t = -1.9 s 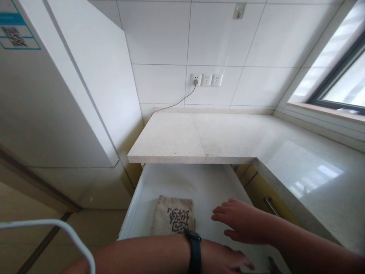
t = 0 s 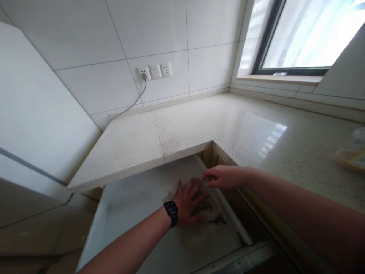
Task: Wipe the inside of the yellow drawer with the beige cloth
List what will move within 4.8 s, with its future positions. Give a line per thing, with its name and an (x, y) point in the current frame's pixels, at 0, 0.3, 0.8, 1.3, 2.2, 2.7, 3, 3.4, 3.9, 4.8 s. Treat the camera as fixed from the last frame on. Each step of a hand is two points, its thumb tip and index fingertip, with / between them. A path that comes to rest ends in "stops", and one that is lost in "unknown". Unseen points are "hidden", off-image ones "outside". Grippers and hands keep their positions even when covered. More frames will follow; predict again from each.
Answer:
beige cloth with dark pattern: (199, 212) (206, 224) (206, 221) (205, 221) (204, 221) (204, 222) (204, 221) (204, 221) (205, 222) hidden
left hand: (209, 223)/(211, 196) (223, 260)/(230, 228) (222, 249)/(228, 224) unknown
right hand: (208, 187)/(204, 183) (209, 189)/(204, 185) (213, 198)/(207, 190) stops

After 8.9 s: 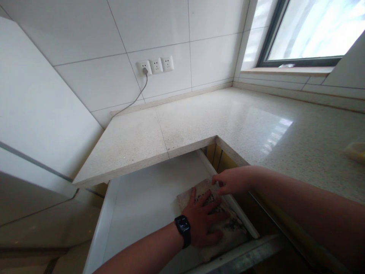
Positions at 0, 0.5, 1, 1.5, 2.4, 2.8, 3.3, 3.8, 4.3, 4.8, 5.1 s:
beige cloth with dark pattern: (210, 215) (211, 216) (210, 215) (207, 211) (182, 189) (171, 184) (160, 180) stops
left hand: (226, 239)/(232, 216) (226, 239)/(233, 216) (225, 237)/(231, 214) (218, 229)/(225, 207) (196, 197)/(199, 182) (185, 186)/(186, 174) (171, 179)/(172, 168) (169, 178)/(170, 168) stops

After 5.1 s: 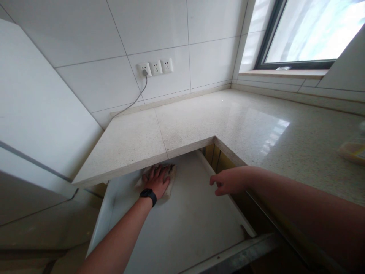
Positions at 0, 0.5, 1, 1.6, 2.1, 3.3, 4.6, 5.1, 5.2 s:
beige cloth with dark pattern: (156, 179) (157, 179) (158, 179) (160, 182) (164, 186) (173, 189) (199, 207) (198, 204) (194, 200)

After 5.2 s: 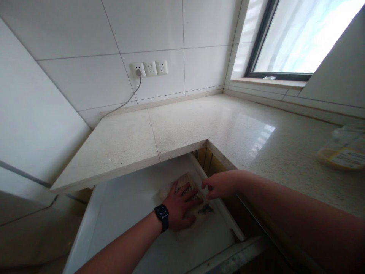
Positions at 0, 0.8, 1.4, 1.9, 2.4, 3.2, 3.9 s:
beige cloth with dark pattern: (186, 204) (173, 165) (178, 164) (182, 175) (191, 207) (158, 235) (115, 243)
left hand: (196, 221)/(204, 200) (183, 166)/(181, 157) (188, 165)/(185, 155) (194, 179)/(193, 166) (208, 221)/(211, 196) (168, 261)/(179, 231) (130, 260)/(139, 233)

